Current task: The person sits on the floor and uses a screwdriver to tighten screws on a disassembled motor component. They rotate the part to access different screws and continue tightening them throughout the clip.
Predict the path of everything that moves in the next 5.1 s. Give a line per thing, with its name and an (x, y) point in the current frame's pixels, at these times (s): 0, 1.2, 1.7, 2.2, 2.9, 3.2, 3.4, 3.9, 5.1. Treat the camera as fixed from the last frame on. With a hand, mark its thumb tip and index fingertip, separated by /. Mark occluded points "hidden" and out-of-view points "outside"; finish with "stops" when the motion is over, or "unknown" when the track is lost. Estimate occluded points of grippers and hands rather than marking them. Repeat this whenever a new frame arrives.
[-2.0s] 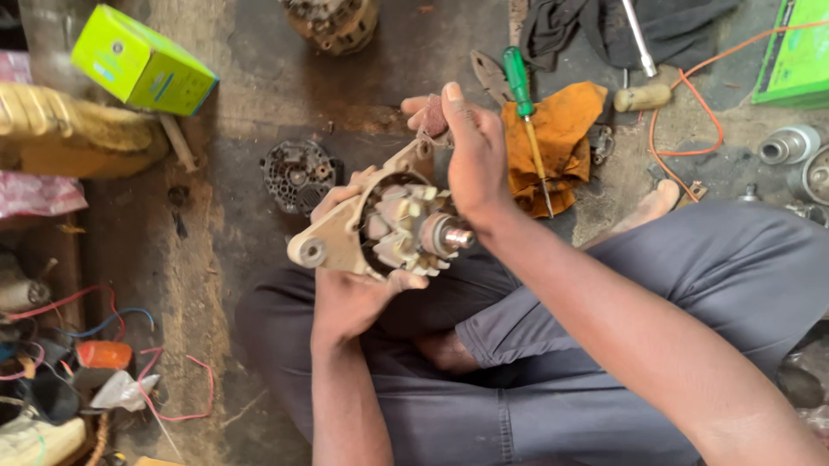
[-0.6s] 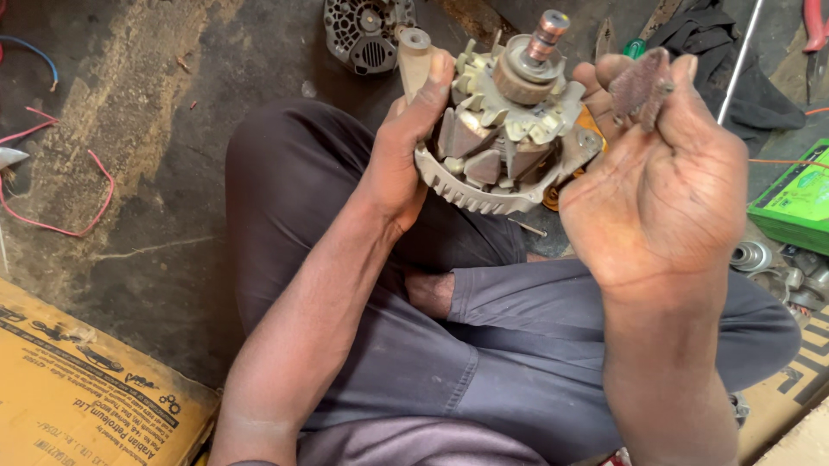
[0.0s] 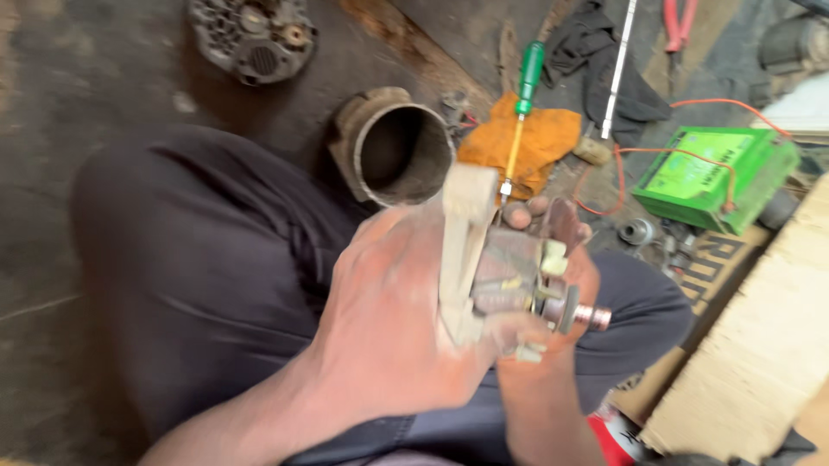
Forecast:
alternator housing with rotor: (499, 274) (473, 274) (471, 268) (465, 263) (463, 255) (439, 235) (433, 220) (435, 215) (439, 203)
small piece of reddish sandpaper: (561, 223) (570, 238) (559, 235) (556, 233) (556, 230) (569, 228) (600, 298) (428, 364) (421, 329)
left hand: (530, 335)/(508, 237) (508, 287)/(468, 195) (512, 312)/(455, 168) (506, 287)/(444, 162) (480, 235)/(436, 182) (432, 186)/(445, 183) (419, 169)/(431, 175) (433, 178)/(411, 140) (446, 187)/(401, 126)
right hand: (573, 226)/(542, 208) (583, 239)/(556, 220) (568, 236)/(529, 212) (564, 230)/(515, 205) (566, 233)/(528, 211) (603, 232)/(569, 212) (676, 279)/(582, 291) (431, 347)/(435, 307) (425, 301)/(432, 293)

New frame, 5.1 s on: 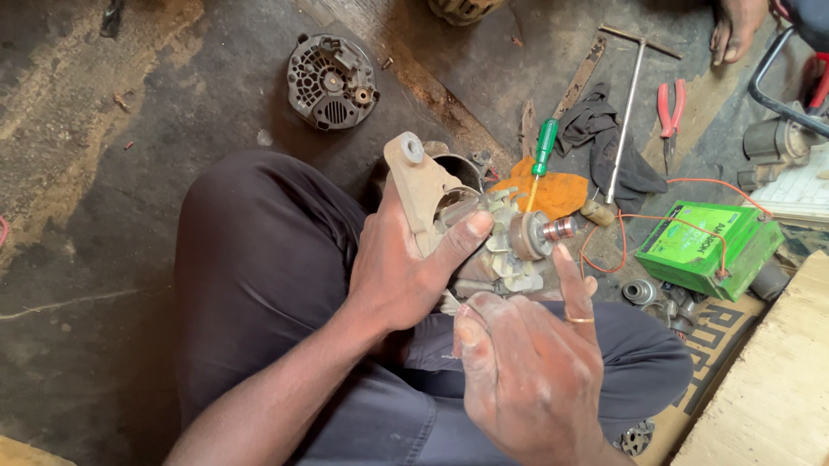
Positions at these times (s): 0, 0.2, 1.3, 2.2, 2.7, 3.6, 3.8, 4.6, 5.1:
alternator housing with rotor: (474, 238) (474, 239) (471, 241) (498, 215) (514, 214) (512, 212) (510, 205) stops
small piece of reddish sandpaper: (460, 337) (460, 335) (576, 343) (614, 193) (587, 210) (555, 216) (558, 206) (540, 231) (537, 226)
left hand: (485, 224)/(443, 177) (484, 222)/(441, 174) (483, 222)/(441, 181) (532, 193)/(451, 153) (571, 191)/(469, 140) (548, 192)/(497, 149) (550, 188)/(508, 112) (504, 266)/(569, 166) (504, 253)/(547, 178)
right hand: (466, 313)/(469, 308) (468, 309)/(470, 308) (630, 350)/(581, 332) (655, 191)/(597, 188) (612, 200)/(580, 203) (578, 205)/(552, 202) (581, 205)/(550, 198) (542, 241)/(546, 210) (522, 236)/(531, 221)

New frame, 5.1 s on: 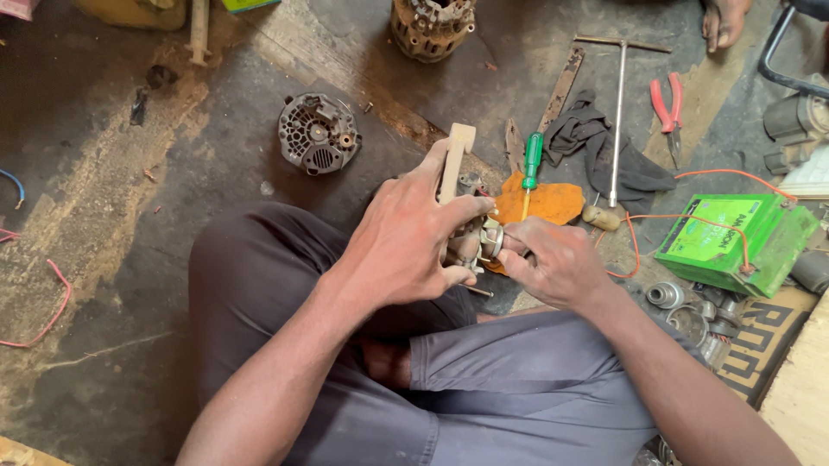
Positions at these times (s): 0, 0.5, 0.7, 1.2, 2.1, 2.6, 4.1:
left hand: (465, 276)/(485, 203) (466, 285)/(483, 209) (468, 288)/(484, 209) (467, 286)/(484, 211) (459, 294)/(487, 213) (459, 281)/(486, 207) (460, 278)/(486, 208)
right hand: (502, 256)/(508, 240) (533, 234)/(514, 235) (521, 236)/(508, 234) (521, 224)/(498, 240) (510, 264)/(516, 237) (510, 244)/(513, 262) (530, 222)/(526, 249)

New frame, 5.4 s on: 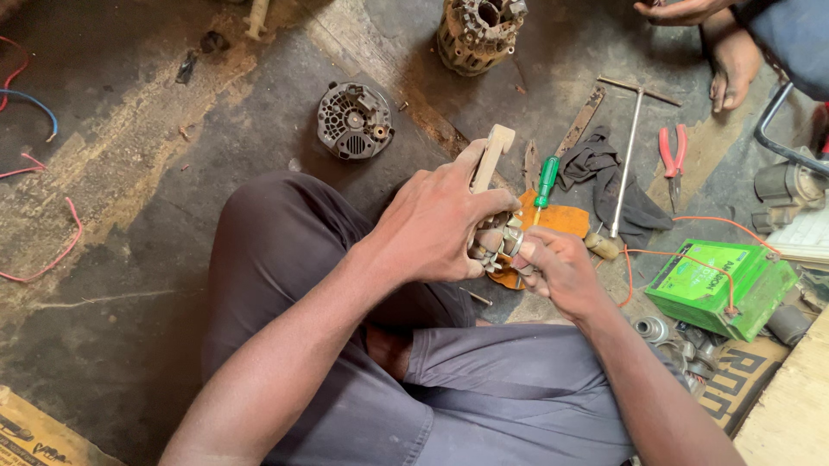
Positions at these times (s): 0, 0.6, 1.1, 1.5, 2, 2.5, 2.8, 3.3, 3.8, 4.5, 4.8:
right hand: (522, 248)/(513, 257) (535, 241)/(523, 258) (527, 264)/(532, 238) (529, 260)/(534, 247) (538, 239)/(538, 270) (537, 233)/(534, 268) (536, 236)/(538, 263) (527, 250)/(528, 247) (542, 229)/(534, 260) (532, 254)/(529, 251) (539, 236)/(538, 261)

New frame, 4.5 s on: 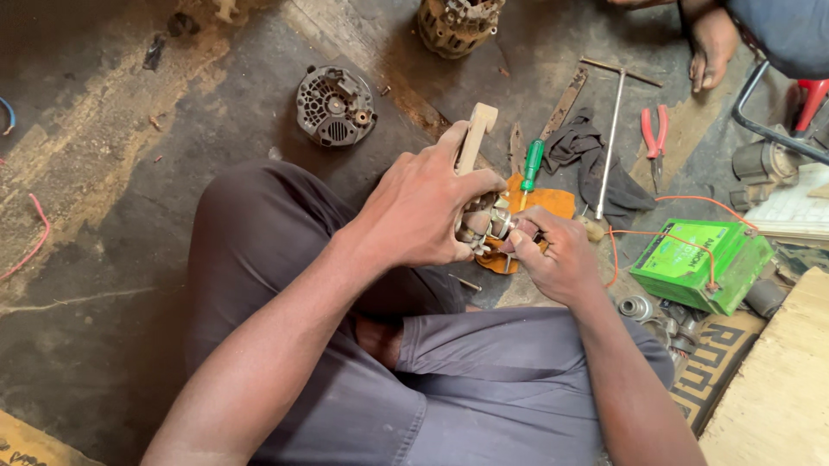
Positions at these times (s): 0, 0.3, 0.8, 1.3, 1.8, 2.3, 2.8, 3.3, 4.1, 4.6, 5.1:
right hand: (517, 236)/(514, 233) (524, 218)/(524, 243) (513, 237)/(519, 217) (525, 224)/(513, 221) (516, 263)/(518, 218) (511, 247)/(518, 223) (508, 224)/(512, 246) (518, 234)/(507, 213) (515, 250)/(511, 220) (509, 247)/(514, 218) (512, 235)/(519, 242)

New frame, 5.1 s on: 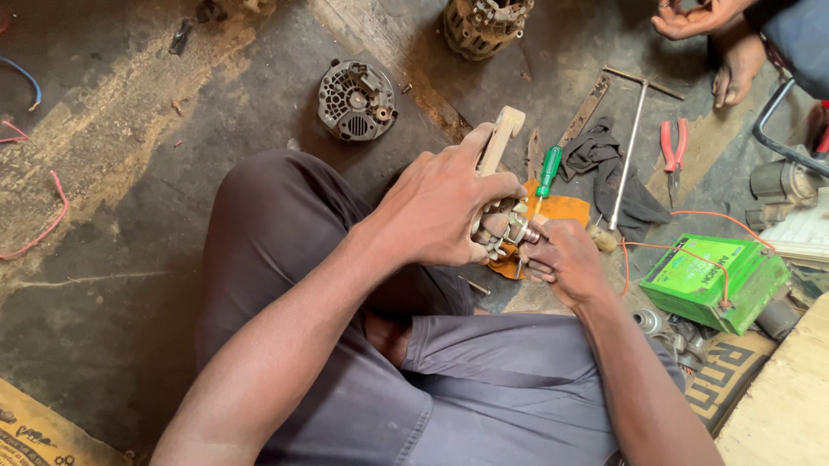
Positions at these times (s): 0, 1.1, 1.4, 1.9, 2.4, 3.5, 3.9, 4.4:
right hand: (527, 240)/(532, 248) (535, 228)/(527, 208) (539, 224)/(525, 227) (530, 234)/(520, 241) (530, 236)/(520, 246) (528, 248)/(535, 228) (526, 246)/(534, 227) (527, 233)/(516, 238)

